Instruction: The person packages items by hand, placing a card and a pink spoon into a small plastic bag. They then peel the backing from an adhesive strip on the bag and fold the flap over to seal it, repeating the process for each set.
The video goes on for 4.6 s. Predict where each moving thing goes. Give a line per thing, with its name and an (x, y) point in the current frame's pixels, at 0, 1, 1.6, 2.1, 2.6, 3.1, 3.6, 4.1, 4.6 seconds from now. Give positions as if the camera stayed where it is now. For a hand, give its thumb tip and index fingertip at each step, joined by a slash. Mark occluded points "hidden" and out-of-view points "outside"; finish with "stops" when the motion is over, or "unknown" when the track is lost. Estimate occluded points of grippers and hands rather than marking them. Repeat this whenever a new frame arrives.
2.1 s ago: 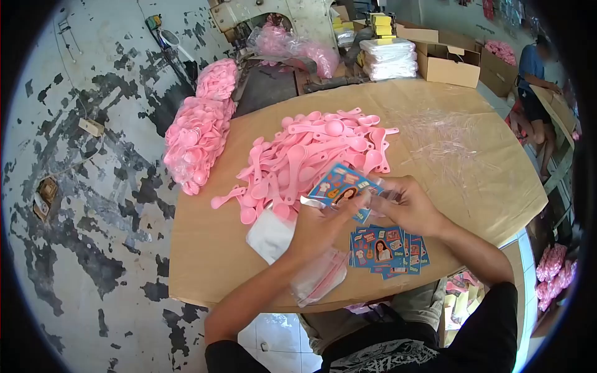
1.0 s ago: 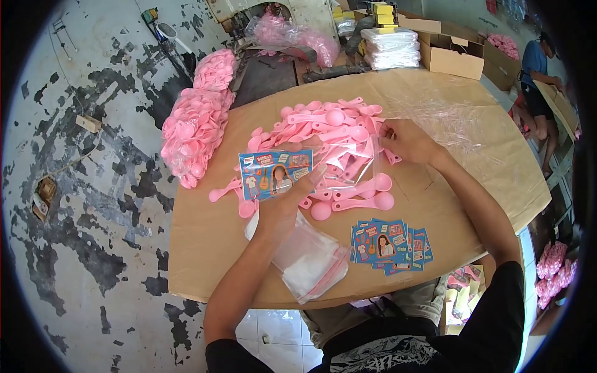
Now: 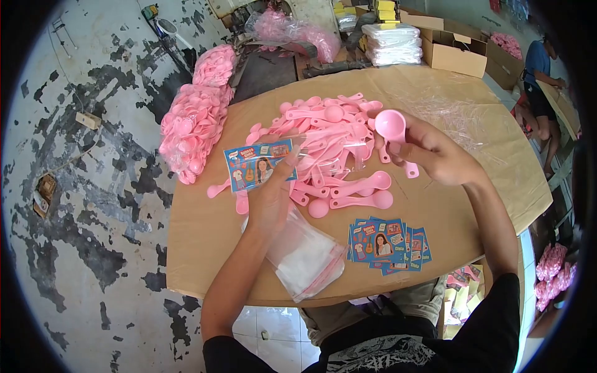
clear plastic bag: (294, 160) (390, 145) (354, 194) (360, 216) (363, 231) (355, 200) (359, 202) (361, 197) (363, 204)
blue picture card with yellow back: (261, 164) (368, 151) (359, 215) (364, 237) (365, 253) (363, 224) (366, 223) (361, 218) (364, 213)
pink plastic spoon: (396, 138) (395, 152) (346, 188) (356, 208) (360, 219) (353, 195) (351, 192) (357, 189) (356, 186)
left hand: (292, 155)/(279, 135) (310, 159)/(294, 129) (361, 214)/(365, 186) (330, 180)/(343, 169) (342, 196)/(353, 185) (325, 171)/(334, 153) (333, 169)/(347, 159) (338, 178)/(348, 164) (337, 185)/(350, 175)
right hand: (387, 149)/(372, 120) (435, 121)/(430, 123) (354, 117)/(346, 98) (359, 163)/(349, 149) (355, 179)/(361, 168) (436, 121)/(428, 118) (369, 202)/(363, 192) (370, 189)/(359, 180) (388, 178)/(373, 178)

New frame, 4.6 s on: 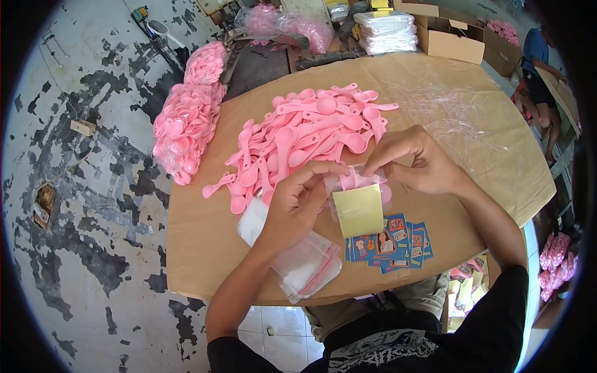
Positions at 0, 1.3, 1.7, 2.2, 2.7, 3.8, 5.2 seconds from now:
clear plastic bag: hidden (292, 259) (295, 255) (303, 194) (294, 186) (272, 179) (292, 180)
blue picture card with yellow back: hidden hidden hidden (378, 243) (370, 206) (347, 187) (267, 179)
left hand: (330, 182)/(343, 170) (276, 239)/(285, 230) (272, 261)/(279, 255) (314, 176)/(327, 167) (298, 159)/(306, 149) (320, 173)/(319, 163) (312, 176)/(294, 144)
right hand: (384, 173)/(368, 173) (337, 242)/(338, 228) (321, 233)/(329, 229) (357, 220)/(355, 213) (390, 213)/(385, 200) (353, 192)/(344, 185) (388, 136)/(393, 132)

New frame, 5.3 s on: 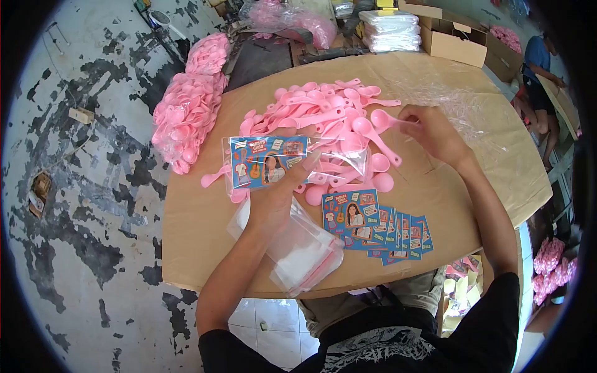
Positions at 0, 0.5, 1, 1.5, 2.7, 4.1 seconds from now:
clear plastic bag: (294, 162) (312, 162) (395, 118) (357, 195) (360, 200) (359, 192)
blue picture card with yellow back: (270, 161) (276, 163) (389, 129) (370, 228) (366, 218) (360, 203)
pink plastic spoon: (392, 122) (339, 162) (394, 135) (351, 199) (352, 192) (353, 174)
left hand: (311, 159)/(294, 130) (315, 168)/(305, 133) (339, 179)/(319, 128) (361, 214)/(371, 177) (331, 174)/(340, 151) (333, 166)/(346, 153)
right hand: (401, 128)/(403, 126) (365, 177)/(350, 148) (409, 90)/(417, 90) (354, 146)/(337, 115) (356, 144)/(359, 132) (371, 163)/(358, 154)

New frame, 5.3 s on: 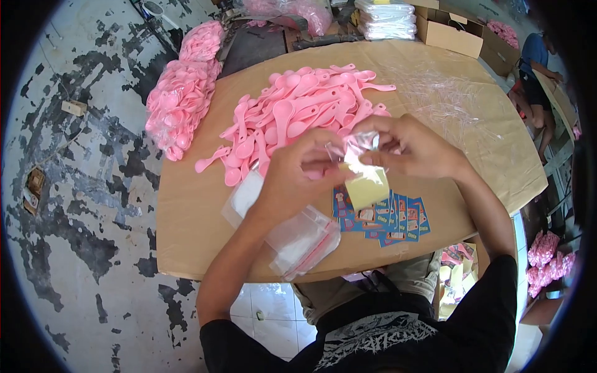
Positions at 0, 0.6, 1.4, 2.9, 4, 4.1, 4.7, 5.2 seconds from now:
clear plastic bag: (294, 233) (276, 220) (330, 167) (270, 120) (346, 145) (338, 139) (300, 134) (302, 129)
blue picture card with yellow back: hidden (361, 197) (361, 197) (369, 122) (345, 144) (348, 143) (280, 139) (273, 133)
pink plastic spoon: hidden (388, 124) (388, 124) (388, 124) (388, 124) (388, 124) (389, 127) (397, 104)
left hand: (346, 169)/(340, 145) (241, 208)/(233, 212) (326, 140)/(329, 138) (298, 115)/(296, 113) (317, 128)/(333, 121) (326, 130)/(336, 117) (329, 145)/(308, 102) (315, 135)/(290, 96)
right hand: (370, 156)/(360, 145) (430, 185)/(420, 170) (348, 198)/(334, 178) (382, 122)/(375, 124) (366, 147)/(357, 142) (364, 150)/(358, 150) (397, 130)/(398, 118) (410, 113)/(399, 104)

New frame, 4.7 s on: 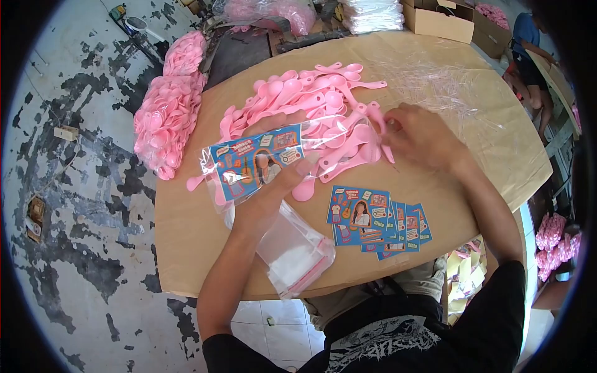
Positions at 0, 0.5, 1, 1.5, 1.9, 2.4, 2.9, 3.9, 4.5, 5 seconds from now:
clear plastic bag: (275, 157) (275, 152) (313, 168) (410, 104) (380, 196) (382, 207) (382, 218) (365, 176) (359, 156) (361, 176)
blue picture card with yellow back: (258, 159) (252, 153) (287, 171) (341, 199) (383, 222) (384, 224) (382, 231) (368, 195) (362, 178) (361, 180)
pink plastic spoon: (382, 129) (387, 106) (349, 167) (416, 132) (359, 192) (365, 189) (366, 196) (344, 161) (338, 144) hidden
left hand: (309, 164)/(283, 117) (294, 154)/(265, 111) (335, 195)/(307, 132) (369, 182)/(347, 106) (397, 214)/(399, 172) (356, 163)/(364, 171) (361, 176)/(366, 179) (335, 133)/(350, 130) (330, 132)/(343, 125) (334, 147)/(350, 135)
right hand: (390, 132)/(390, 118) (401, 116)/(388, 106) (374, 167)/(370, 152) (391, 72)/(393, 74) (368, 138)/(351, 105) (373, 151)/(364, 135) (371, 160)/(378, 151) (361, 164)/(348, 156) (368, 135)/(356, 134) (386, 140)/(370, 140)

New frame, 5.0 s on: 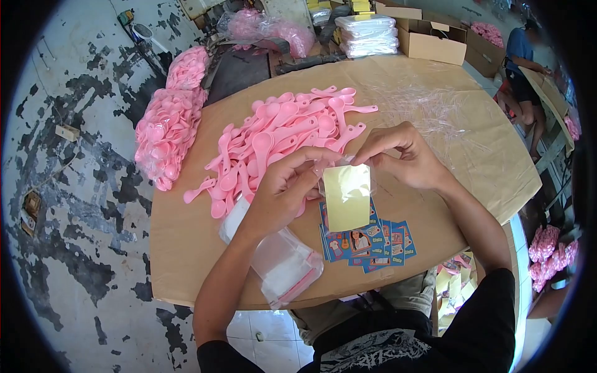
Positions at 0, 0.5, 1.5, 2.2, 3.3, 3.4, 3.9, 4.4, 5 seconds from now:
clear plastic bag: hidden hidden (278, 269) (267, 258) (292, 159) (287, 162) (271, 162) (273, 160) (282, 163)
blue picture card with yellow back: (353, 238) (353, 238) (353, 238) hidden (360, 216) (360, 214) (338, 172) (348, 165) (326, 172)
left hand: (324, 168)/(339, 157) (314, 168)/(331, 164) (343, 196)/(338, 154) (248, 259)/(252, 252) (298, 150)/(307, 143) (299, 155)/(302, 147) (292, 152)/(296, 144) (286, 153)/(286, 142) (313, 162)/(320, 157)
right hand: (372, 162)/(356, 162) (376, 167)/(362, 169) (361, 179)/(349, 160) (282, 247)/(301, 237) (368, 218)/(353, 196) (369, 221)/(357, 205) (355, 173)/(349, 166) (360, 162)/(351, 154) (344, 180)/(337, 178)

